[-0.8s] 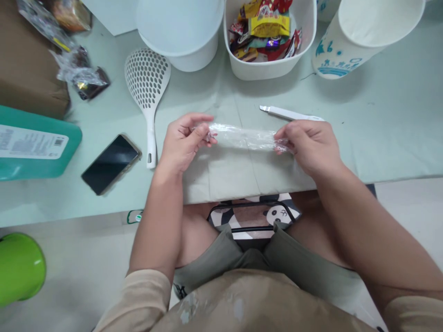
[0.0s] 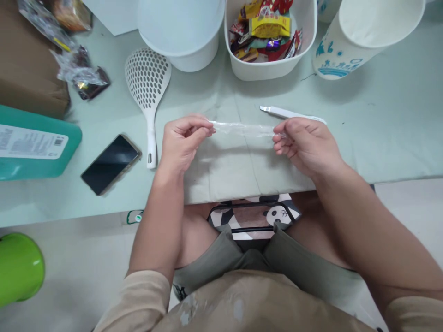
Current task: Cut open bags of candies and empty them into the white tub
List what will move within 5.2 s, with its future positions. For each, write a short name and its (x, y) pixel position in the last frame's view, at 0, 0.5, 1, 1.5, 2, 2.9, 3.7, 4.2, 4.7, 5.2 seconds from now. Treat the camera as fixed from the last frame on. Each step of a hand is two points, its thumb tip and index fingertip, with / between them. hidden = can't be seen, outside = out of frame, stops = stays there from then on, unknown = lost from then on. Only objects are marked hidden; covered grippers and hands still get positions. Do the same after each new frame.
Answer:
clear plastic film strip: (242, 129) (249, 160) (249, 169) (252, 181) (266, 133) (265, 139) (257, 143) (290, 118) hidden hidden
left hand: (212, 129)/(209, 128) (248, 166)/(248, 165) (239, 170)/(229, 178) (236, 175)/(226, 182) (261, 151)/(248, 165) (264, 144)/(258, 154) (264, 126)/(252, 136) (265, 120)/(275, 124) (253, 117)/(259, 130) (187, 86)/(199, 115)
right hand: (278, 121)/(273, 129) (258, 156)/(249, 159) (259, 174)/(261, 183) (273, 198)/(272, 210) (275, 139)/(257, 126) (267, 151)/(261, 159) (253, 148)/(247, 131) (287, 118)/(279, 121) (394, 2)/outside (249, 106)/(253, 121)

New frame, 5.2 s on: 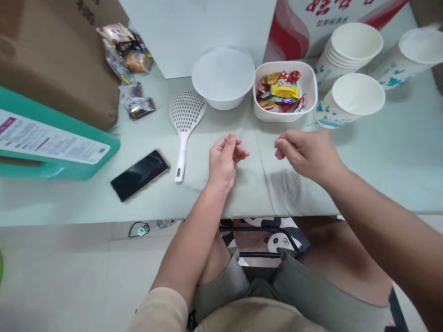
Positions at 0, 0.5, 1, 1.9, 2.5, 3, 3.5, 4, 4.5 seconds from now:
white utility knife: hidden hidden hidden (296, 150) (286, 162) (273, 157) (270, 160) (264, 160) (262, 163)
clear plastic candy wrapping: (137, 103) (137, 103) (142, 116) (244, 138) (258, 137) (257, 138) (253, 137) (247, 135) (235, 132)
brown cocoa snack packet: (142, 108) (142, 108) (145, 118) (244, 141) (257, 139) (256, 140) (251, 140) (248, 138) (236, 134)
left hand: (235, 125)/(235, 143) (127, 138)/(146, 149) (135, 145)/(136, 151) (234, 131)/(249, 130) (253, 130)/(256, 129) (255, 132)/(257, 132) (243, 130)/(246, 125) (229, 127)/(243, 122) (217, 124)/(232, 118)
right hand: (275, 141)/(276, 152) (153, 123)/(138, 111) (149, 128)/(139, 108) (298, 157)/(301, 143) (290, 172)/(284, 154) (279, 173)/(268, 152) (277, 177)/(268, 152) (272, 180)/(261, 158) (272, 180)/(258, 163)

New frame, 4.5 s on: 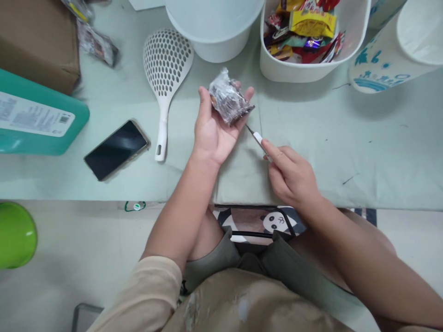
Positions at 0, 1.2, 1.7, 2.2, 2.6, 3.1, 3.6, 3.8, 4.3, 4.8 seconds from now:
white utility knife: (261, 142) (325, 136) stops
clear plastic candy wrapping: (228, 97) (295, 154) (293, 160) (300, 142) (299, 140) (298, 122) (289, 112) (278, 109) (260, 115) (280, 111)
brown cocoa snack packet: (230, 101) (287, 151) (278, 158) (290, 141) (277, 143) (283, 140) (275, 126) (264, 120) (254, 114) (264, 120)
left hand: (200, 83)/(225, 74) (293, 149)/(295, 141) (280, 152)/(284, 156) (291, 140)/(290, 129) (277, 134)/(282, 134) (282, 132)/(286, 120) (274, 110)/(273, 99) (262, 99)/(267, 95) (246, 100)/(256, 88) (258, 105)/(262, 103)
right hand: (272, 165)/(255, 142) (314, 137)/(305, 143) (318, 140)/(312, 138) (295, 145)/(299, 139) (322, 134)/(321, 128) (301, 150)/(308, 146) (283, 157)/(289, 145) (279, 167)/(272, 164) (281, 170)/(285, 168) (269, 176)/(268, 179)

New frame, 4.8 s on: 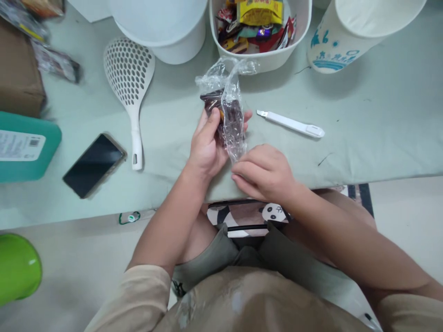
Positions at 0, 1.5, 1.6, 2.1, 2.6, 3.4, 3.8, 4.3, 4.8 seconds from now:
clear plastic candy wrapping: (230, 106) (248, 112) (251, 110) (242, 113) (232, 103) (208, 100) (216, 104) (223, 106) (228, 102)
brown cocoa snack packet: (224, 116) (238, 132) (239, 130) (233, 126) (228, 116) (209, 114) (218, 117) (203, 113) (207, 113)
left hand: (218, 102)/(223, 99) (250, 119)/(246, 124) (247, 116)/(246, 123) (243, 119)/(229, 110) (238, 111)/(216, 101) (207, 99)/(178, 89) (218, 107)/(194, 102) (202, 105)/(193, 107) (202, 103)/(195, 105)
right hand: (237, 170)/(238, 174) (259, 131)/(267, 142) (266, 128)/(269, 141) (269, 123)/(269, 126) (245, 145)/(249, 145) (242, 138)/(252, 150) (237, 145)/(252, 158) (274, 115)/(276, 140) (231, 130)/(238, 151)

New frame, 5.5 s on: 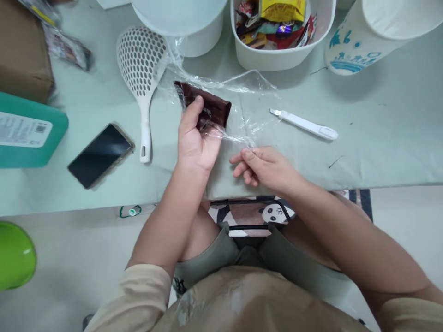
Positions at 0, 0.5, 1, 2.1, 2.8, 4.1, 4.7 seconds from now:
clear plastic candy wrapping: (228, 103) (225, 103) (218, 105) (217, 104) (240, 122) (253, 126) (243, 128)
brown cocoa snack packet: (206, 108) (215, 107) (216, 108) (215, 107) (235, 122) (253, 126) (270, 127)
small dark brown candy: hidden hidden hidden hidden hidden (224, 128) (239, 133)
left hand: (199, 94)/(197, 98) (210, 97)/(203, 98) (213, 97)/(200, 96) (212, 96)/(202, 97) (234, 110)/(226, 106) (206, 102)/(225, 87) (216, 99)/(236, 80)
right hand: (231, 146)/(231, 163) (242, 145)/(240, 144) (236, 151)/(240, 155) (237, 158)/(233, 160) (257, 138)/(268, 117) (265, 117)/(266, 106) (262, 144)/(272, 105)

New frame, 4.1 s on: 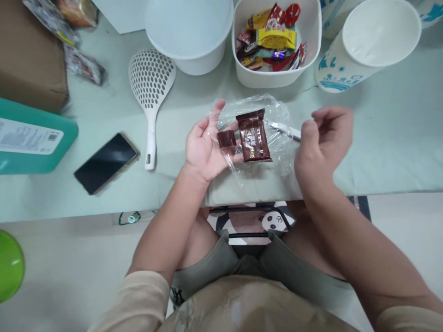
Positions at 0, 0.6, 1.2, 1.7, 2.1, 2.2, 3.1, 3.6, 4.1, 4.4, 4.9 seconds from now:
clear plastic candy wrapping: (253, 136) (243, 138) (241, 137) (249, 141) (245, 149) (240, 151) (219, 132) (224, 138) (233, 164) (244, 157) (248, 143)
brown cocoa snack packet: (253, 136) (269, 138) (291, 134) (298, 131) (262, 150) (279, 137) outside (297, 27) (304, 27) stops
small dark brown candy: (226, 138) (240, 143) (221, 136) (238, 141) (245, 148) (252, 141) hidden hidden hidden hidden hidden
left hand: (211, 116)/(227, 102) (220, 113)/(238, 97) (202, 108)/(216, 87) (218, 114)/(234, 97) (226, 120)/(240, 102) (219, 121)/(231, 103) (183, 108)/(201, 87) (187, 112)/(206, 90) (207, 117)/(230, 105) (197, 108)/(217, 126) (206, 95)/(216, 119)
right hand: (264, 130)/(264, 120) (262, 153)/(270, 118) (309, 120)/(274, 128) (265, 146)/(270, 124) (249, 162)/(248, 141) (251, 151)/(253, 133) outside outside/(306, 9) (266, 133)/(264, 135) (282, 120)/(280, 129) (290, 110)/(273, 115)

